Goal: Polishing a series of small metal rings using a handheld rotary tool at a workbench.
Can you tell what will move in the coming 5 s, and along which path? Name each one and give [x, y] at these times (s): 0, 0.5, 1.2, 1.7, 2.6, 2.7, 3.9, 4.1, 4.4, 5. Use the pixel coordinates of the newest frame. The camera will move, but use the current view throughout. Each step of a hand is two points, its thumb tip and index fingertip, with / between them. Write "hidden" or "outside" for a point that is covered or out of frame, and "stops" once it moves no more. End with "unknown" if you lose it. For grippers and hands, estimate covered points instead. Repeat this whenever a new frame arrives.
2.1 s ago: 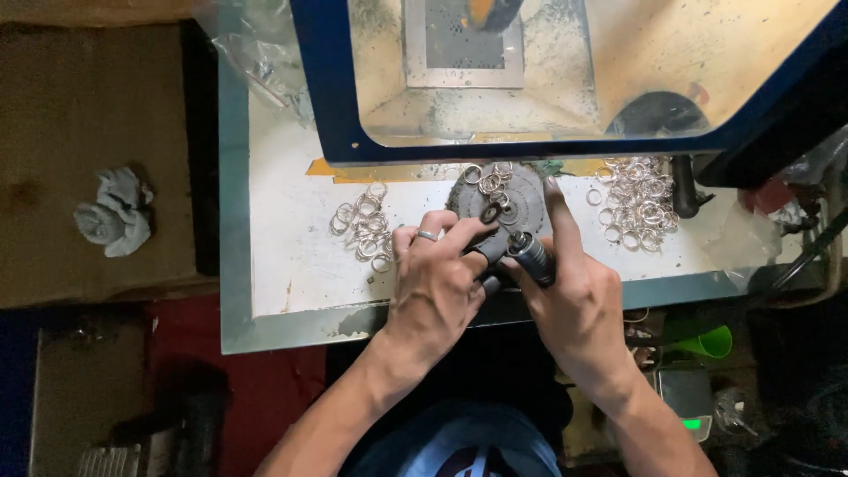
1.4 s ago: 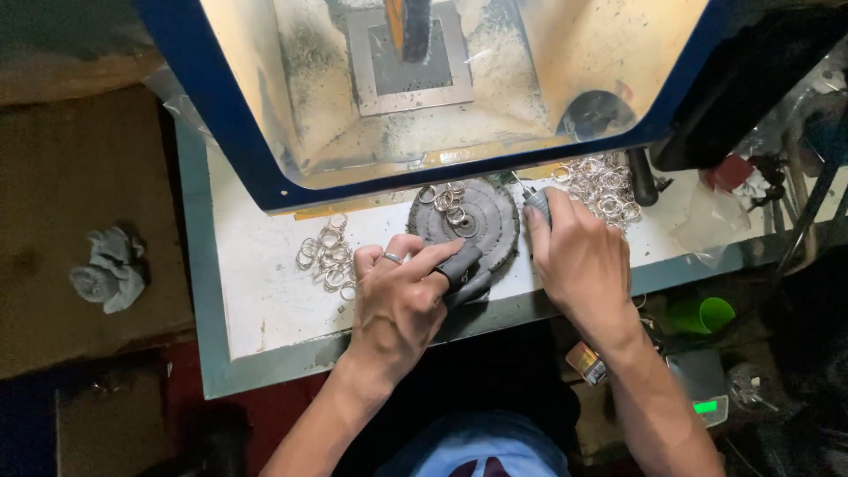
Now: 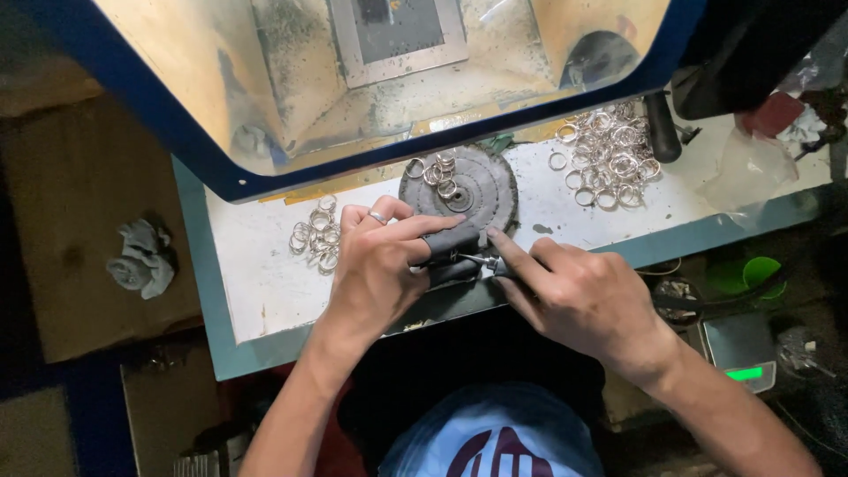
handheld rotary tool: [504, 266] [499, 266] [501, 267] [501, 267] [500, 268] [500, 268] [558, 252] [553, 250] [552, 243] [451, 182]
small silver ring: [454, 257] [453, 256] [454, 256] [454, 256] [453, 257] [453, 257] hidden hidden [404, 259] hidden
left hand: [418, 266]/[419, 275] [419, 260]/[423, 272] [415, 264]/[416, 275] [415, 262]/[416, 276] [418, 263]/[418, 275] [418, 265]/[418, 276] [408, 267]/[411, 277] [409, 265]/[402, 286] [400, 264]/[393, 239] [329, 271]/[319, 287]
right hand: [505, 278]/[489, 232] [502, 277]/[485, 229] [504, 279]/[485, 232] [502, 277]/[484, 230] [503, 278]/[481, 230] [503, 278]/[482, 232] [558, 270]/[552, 214] [553, 269]/[548, 213] [547, 262]/[544, 204] [451, 194]/[445, 164]

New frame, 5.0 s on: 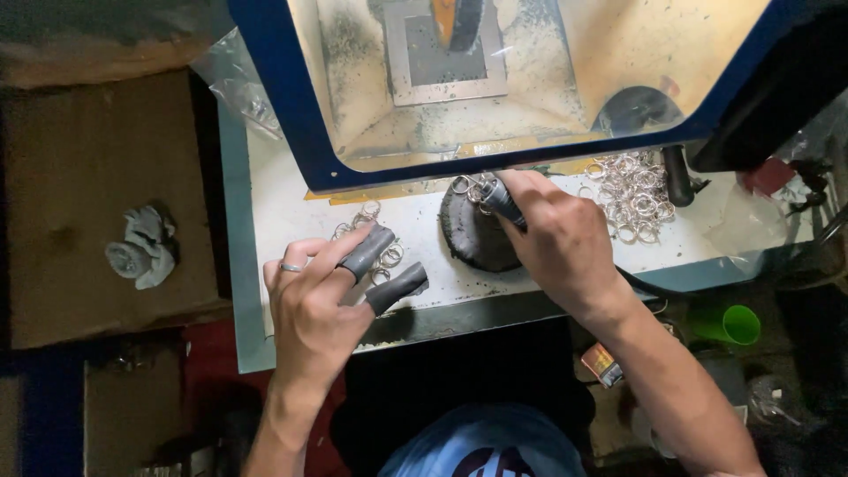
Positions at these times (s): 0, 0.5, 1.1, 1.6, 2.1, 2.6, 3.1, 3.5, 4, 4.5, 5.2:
handheld rotary tool: [500, 199] [484, 197] [527, 254] [547, 242] [526, 254] [584, 208] [570, 197] [589, 244] [548, 282] stops
small silver ring: hidden hidden [495, 253] [502, 259] hidden hidden hidden hidden [499, 269] stops
left hand: [377, 269]/[365, 284] [389, 280]/[382, 282] [454, 302]/[462, 276] [457, 309]/[468, 280] [476, 281]/[478, 278] [466, 284]/[467, 289] [468, 287]/[468, 291] [469, 280]/[473, 286] [466, 274]/[474, 284] [463, 275]/[465, 286] [463, 274]/[465, 285]
right hand: [499, 209]/[497, 182] [489, 208]/[487, 186] [503, 266]/[495, 219] [516, 261]/[518, 239] [505, 273]/[505, 207] [573, 214]/[583, 190] [562, 206]/[572, 181] [571, 253]/[573, 211] [549, 292]/[538, 254] [545, 290]/[530, 247] [546, 291]/[527, 245]

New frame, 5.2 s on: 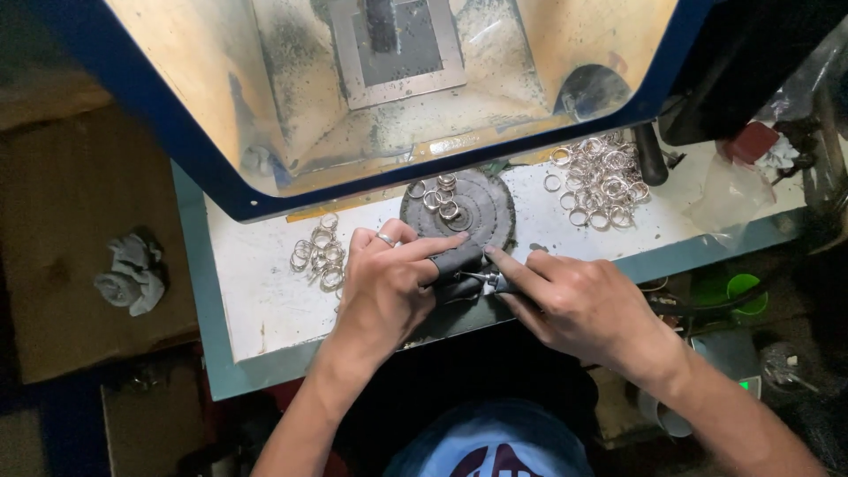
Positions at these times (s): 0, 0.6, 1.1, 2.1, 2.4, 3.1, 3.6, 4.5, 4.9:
handheld rotary tool: [504, 284] [504, 282] [503, 281] [503, 285] [548, 274] [543, 268] stops
left hand: [423, 283]/[426, 295] [422, 284]/[426, 295] [421, 284]/[424, 296] [421, 285]/[424, 298] [418, 284]/[425, 298] [422, 285]/[430, 296] [415, 278]/[409, 256] [387, 233]/[401, 184] [382, 227]/[415, 184]
right hand: [507, 295]/[483, 249] [509, 294]/[486, 248] [507, 294]/[487, 248] [508, 296]/[486, 252] [546, 290]/[535, 247] [541, 282]/[532, 237] stops

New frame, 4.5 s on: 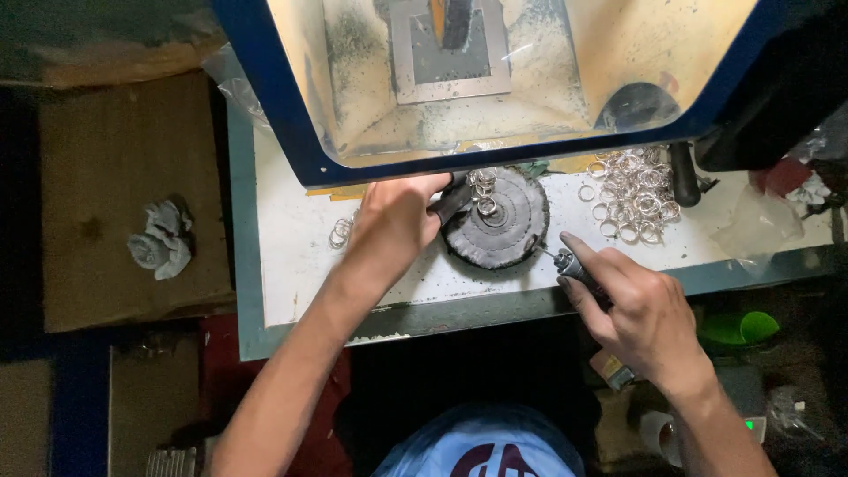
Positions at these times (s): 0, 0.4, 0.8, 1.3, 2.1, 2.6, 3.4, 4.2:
handheld rotary tool: [572, 266] [574, 267] [575, 267] [554, 266] [506, 262] [573, 227] [574, 203] [533, 279]
small silver ring: hidden hidden hidden [505, 268] hidden hidden hidden [487, 265]
left hand: [427, 221]/[446, 177] [422, 214]/[458, 178] [430, 228]/[443, 211] [483, 283]/[488, 210] [466, 280]/[460, 278] [454, 282]/[456, 284] [453, 286]/[454, 284] [445, 271]/[452, 276]
right hand: [573, 285]/[565, 233] [572, 285]/[566, 234] [572, 284]/[567, 233] [517, 282]/[526, 242] [495, 274]/[515, 191] [555, 231]/[572, 191] [566, 211]/[575, 182] [524, 292]/[516, 243]

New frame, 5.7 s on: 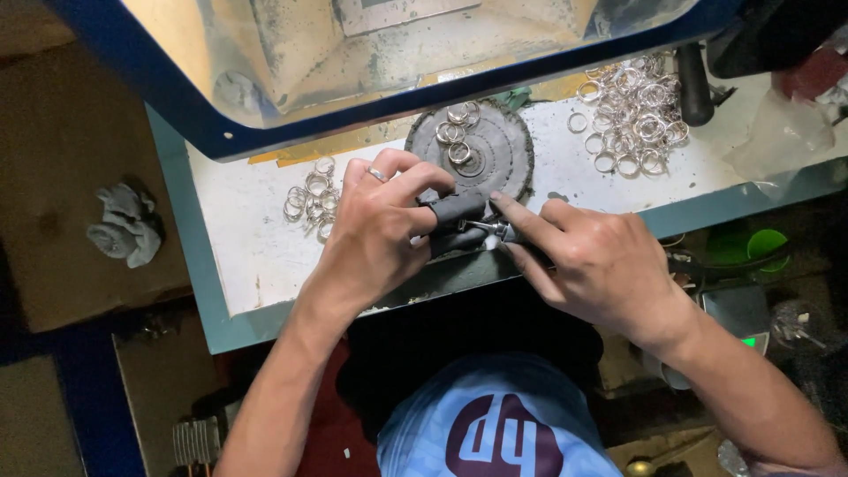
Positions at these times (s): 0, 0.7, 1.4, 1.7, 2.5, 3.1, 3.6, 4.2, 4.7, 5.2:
handheld rotary tool: [513, 233] [512, 236] [512, 234] [513, 237] [512, 237] [555, 204] [464, 164] [489, 215] [492, 221] [558, 128]
small silver ring: [458, 154] [458, 154] [458, 154] [458, 154] [458, 154] [458, 154] [460, 181] [463, 217] stops
left hand: [420, 231]/[431, 237] [412, 234]/[431, 237] [412, 232]/[436, 235] [412, 238]/[427, 241] [416, 241]/[422, 243] [369, 222]/[340, 215] [329, 264]/[285, 270] [436, 268]/[416, 249] [438, 243]/[435, 243] [432, 248]/[434, 252]
right hand: [508, 250]/[495, 192] [512, 248]/[494, 198] [508, 248]/[495, 195] [510, 249]/[494, 198] [508, 248]/[496, 196] [539, 221]/[547, 155] [462, 179]/[448, 112] [467, 226]/[458, 143] [472, 237]/[476, 136] [547, 135]/[555, 103]

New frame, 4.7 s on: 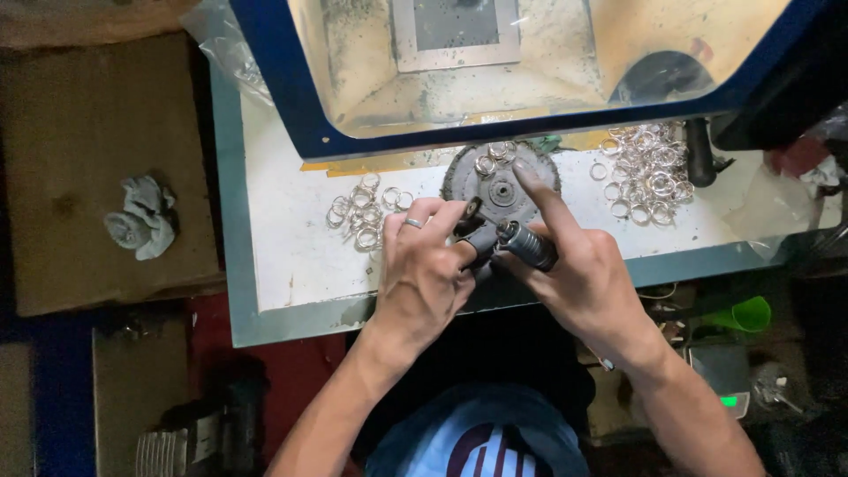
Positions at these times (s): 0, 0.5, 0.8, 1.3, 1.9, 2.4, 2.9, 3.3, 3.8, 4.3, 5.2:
handheld rotary tool: [527, 245] [585, 173] [580, 174] [594, 209] [544, 263] stops
left hand: [470, 261]/[468, 261] [464, 266]/[466, 270] [465, 270]/[465, 266] [458, 258]/[465, 258] [453, 253]/[459, 254] [453, 252]/[462, 253] [452, 252]/[465, 251] [453, 244]/[467, 249] [458, 240]/[475, 247] stops
right hand: [506, 258]/[523, 169] [576, 178]/[583, 152] [577, 178]/[585, 152] [583, 216]/[592, 181] [539, 273]/[545, 238] [536, 271]/[542, 235] stops

